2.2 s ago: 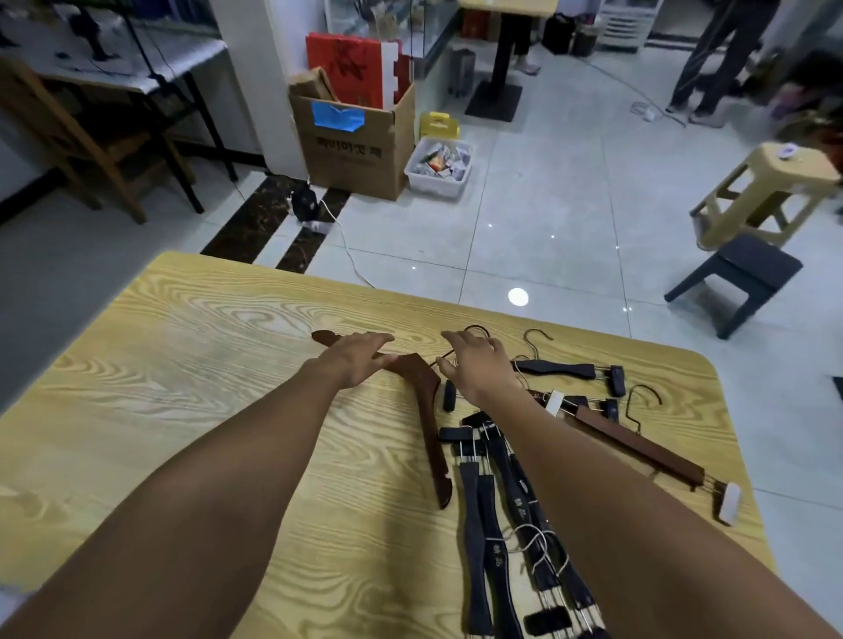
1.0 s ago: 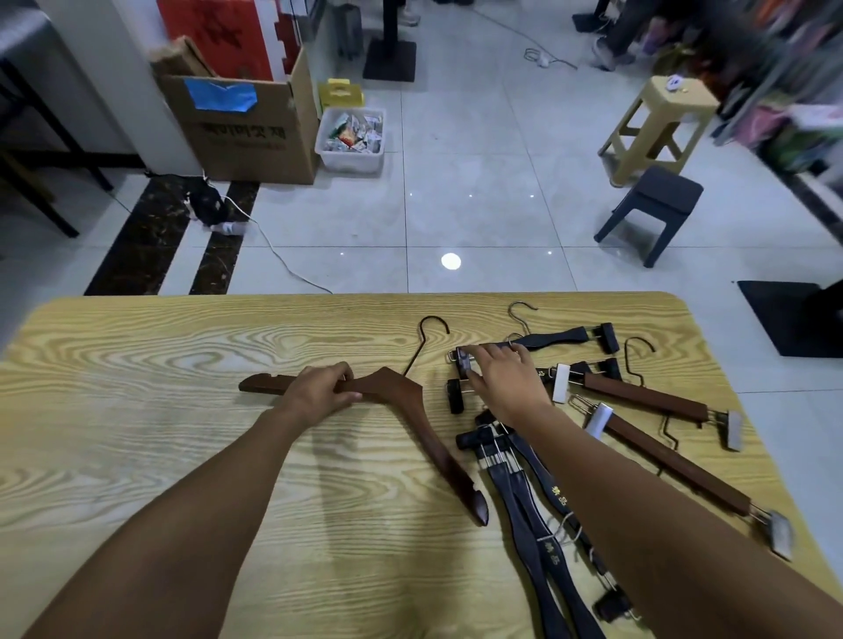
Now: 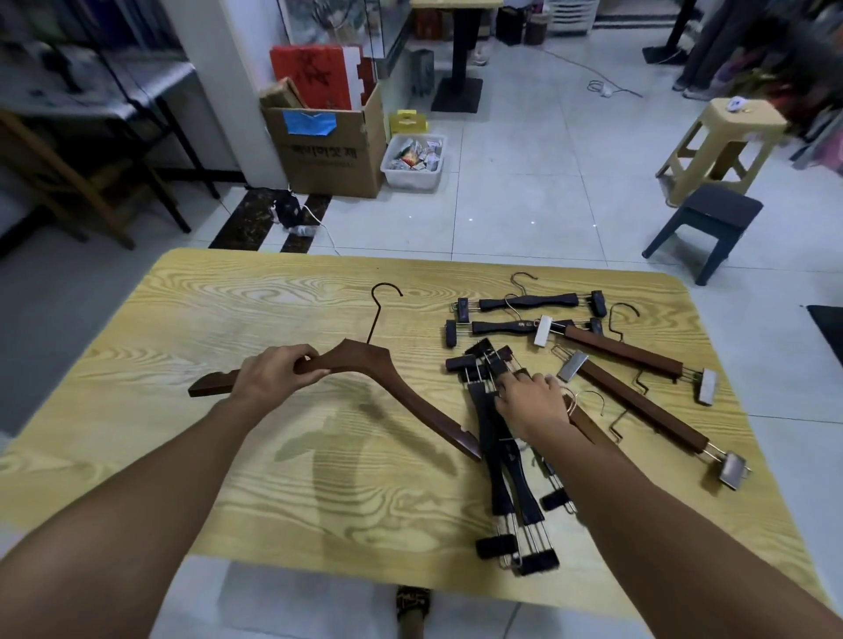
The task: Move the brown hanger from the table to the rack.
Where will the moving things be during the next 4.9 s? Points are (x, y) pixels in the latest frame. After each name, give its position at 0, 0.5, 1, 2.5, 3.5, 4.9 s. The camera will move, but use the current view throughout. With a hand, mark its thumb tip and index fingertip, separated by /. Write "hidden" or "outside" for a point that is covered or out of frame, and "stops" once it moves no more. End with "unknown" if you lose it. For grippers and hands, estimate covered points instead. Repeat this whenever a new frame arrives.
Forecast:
brown wooden hanger: (361, 357) (359, 392) (365, 406) (201, 235) hidden hidden
black hanger with clips: (491, 455) (492, 447) (499, 445) (362, 93) outside hidden
left hand: (327, 367)/(317, 362) (321, 404)/(311, 395) (327, 417)/(319, 408) (123, 263)/(110, 237) unknown
right hand: (497, 392)/(504, 380) (494, 450)/(504, 430) (507, 473)/(505, 439) (325, 87)/(349, 75) outside unknown

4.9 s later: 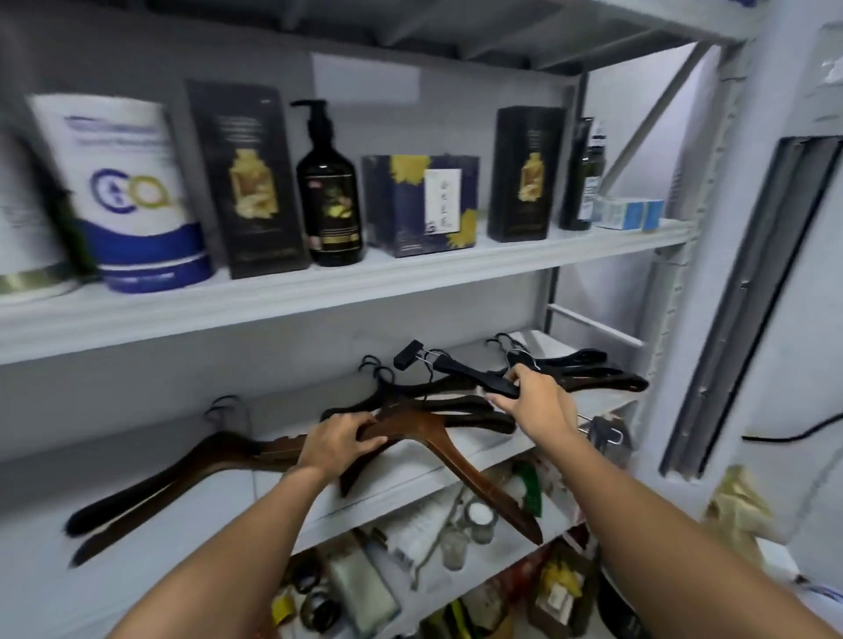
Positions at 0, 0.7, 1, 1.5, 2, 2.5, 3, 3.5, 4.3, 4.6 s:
brown wooden hanger: (411, 423) (235, 462) (213, 484) (217, 486) (213, 483) stops
black hanger with clips: (510, 389) (347, 385) (307, 391) (253, 401) (224, 413) (107, 432) outside outside outside outside
left hand: (388, 432)/(380, 419) (206, 489)/(194, 482) (181, 503)/(170, 505) (186, 505)/(180, 510) (173, 495)/(172, 487) outside/(6, 482) outside outside outside outside
right hand: (483, 390)/(509, 382) (341, 395)/(361, 380) (315, 401)/(335, 389) (282, 411)/(302, 399) (257, 421)/(280, 407) (147, 442)/(174, 423) outside/(11, 504) outside outside outside

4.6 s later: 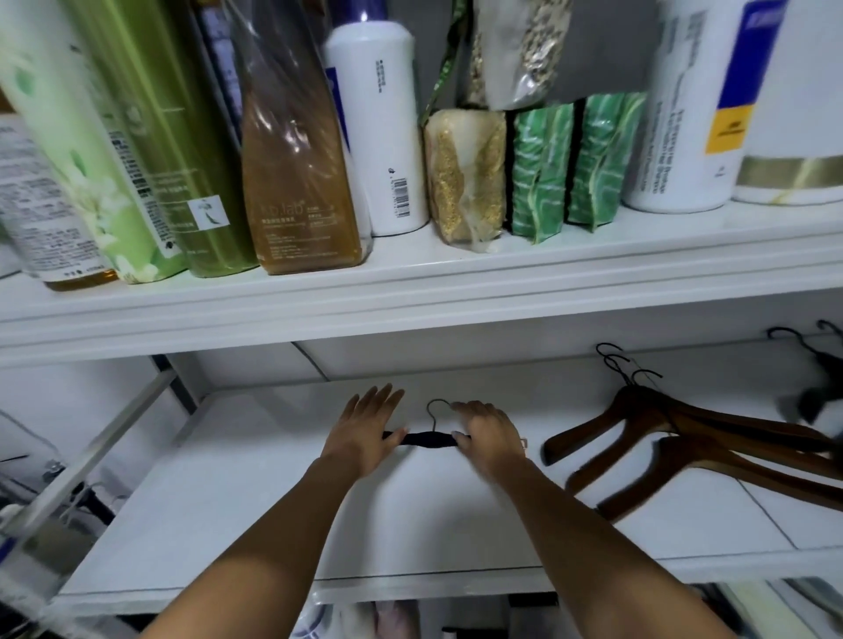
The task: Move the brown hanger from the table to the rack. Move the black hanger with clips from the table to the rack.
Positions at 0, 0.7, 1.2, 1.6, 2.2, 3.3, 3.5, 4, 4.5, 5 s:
black hanger with clips: (432, 439) (473, 467) hidden hidden hidden hidden hidden hidden hidden hidden
left hand: (404, 423)/(399, 382) outside outside unknown
right hand: (455, 428)/(453, 398) outside unknown

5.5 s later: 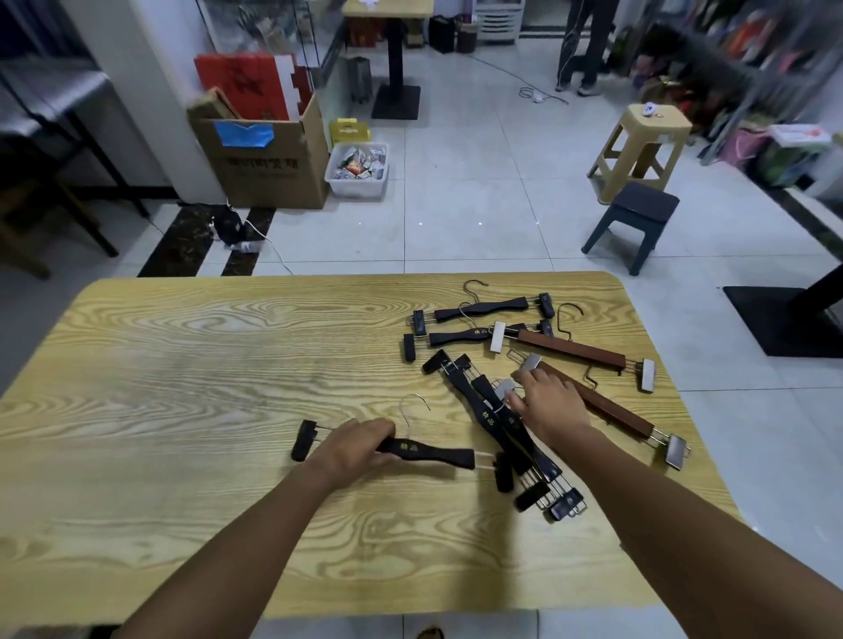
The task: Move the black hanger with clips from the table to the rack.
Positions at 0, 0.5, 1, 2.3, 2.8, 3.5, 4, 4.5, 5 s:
black hanger with clips: (402, 449) (360, 409) (368, 404) (328, 300) (132, 246) hidden hidden hidden hidden
black hanger with clips: (485, 415) (485, 415) (496, 425) (499, 217) (365, 92) outside hidden hidden hidden
left hand: (400, 450)/(390, 437) (354, 418)/(342, 411) (362, 413)/(350, 404) (323, 309)/(304, 299) (153, 269)/(73, 263) unknown
right hand: (508, 387)/(516, 374) (489, 428)/(497, 410) (502, 430)/(499, 397) (475, 211)/(493, 205) (327, 84)/(347, 66) unknown

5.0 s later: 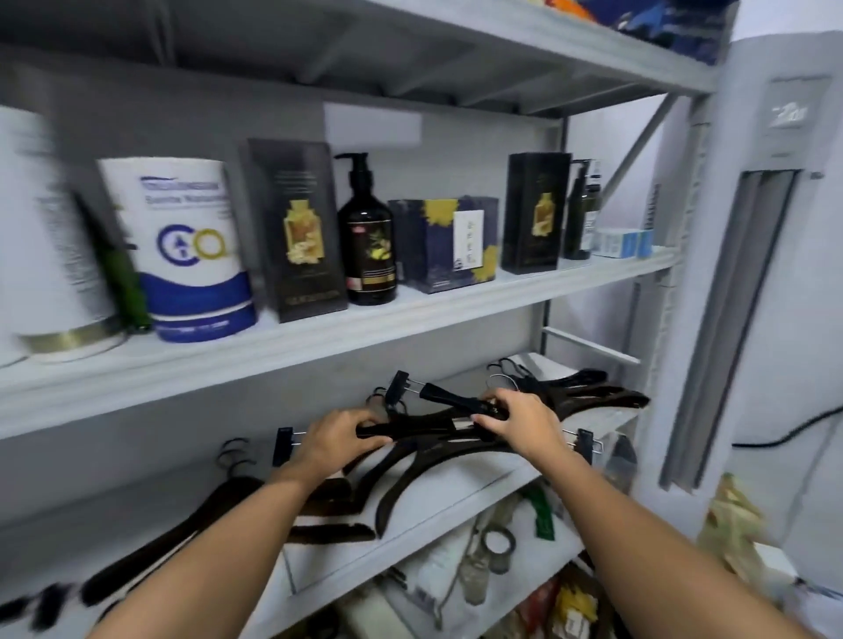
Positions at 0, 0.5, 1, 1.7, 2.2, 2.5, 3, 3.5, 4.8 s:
black hanger with clips: (385, 430) (204, 526) outside outside outside outside outside outside outside
black hanger with clips: (493, 410) (341, 462) (191, 517) outside outside outside outside outside outside
left hand: (389, 438)/(384, 427) (218, 527)/(208, 508) outside outside outside outside outside outside outside
right hand: (471, 414)/(480, 400) (316, 467)/(324, 446) (169, 524)/(182, 494) outside/(1, 566) outside/(21, 549) (5, 561)/(27, 546) (2, 575)/(27, 557) outside/(21, 571) outside

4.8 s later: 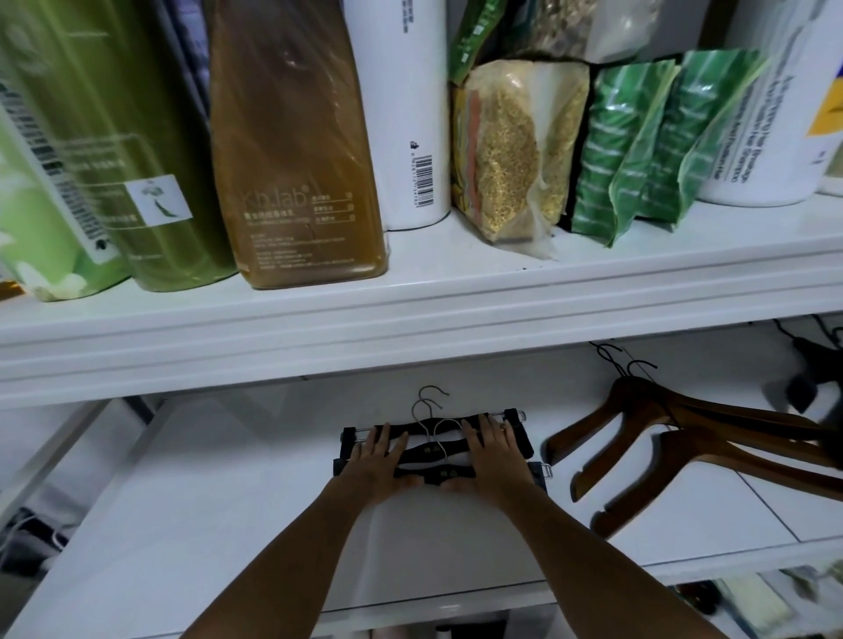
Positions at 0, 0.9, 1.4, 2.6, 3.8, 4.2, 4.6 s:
left hand: (419, 476)/(402, 427) (464, 421)/(465, 378) (767, 411)/(754, 347) unknown
right hand: (438, 477)/(466, 413) (508, 414)/(517, 368) (813, 438)/outside unknown

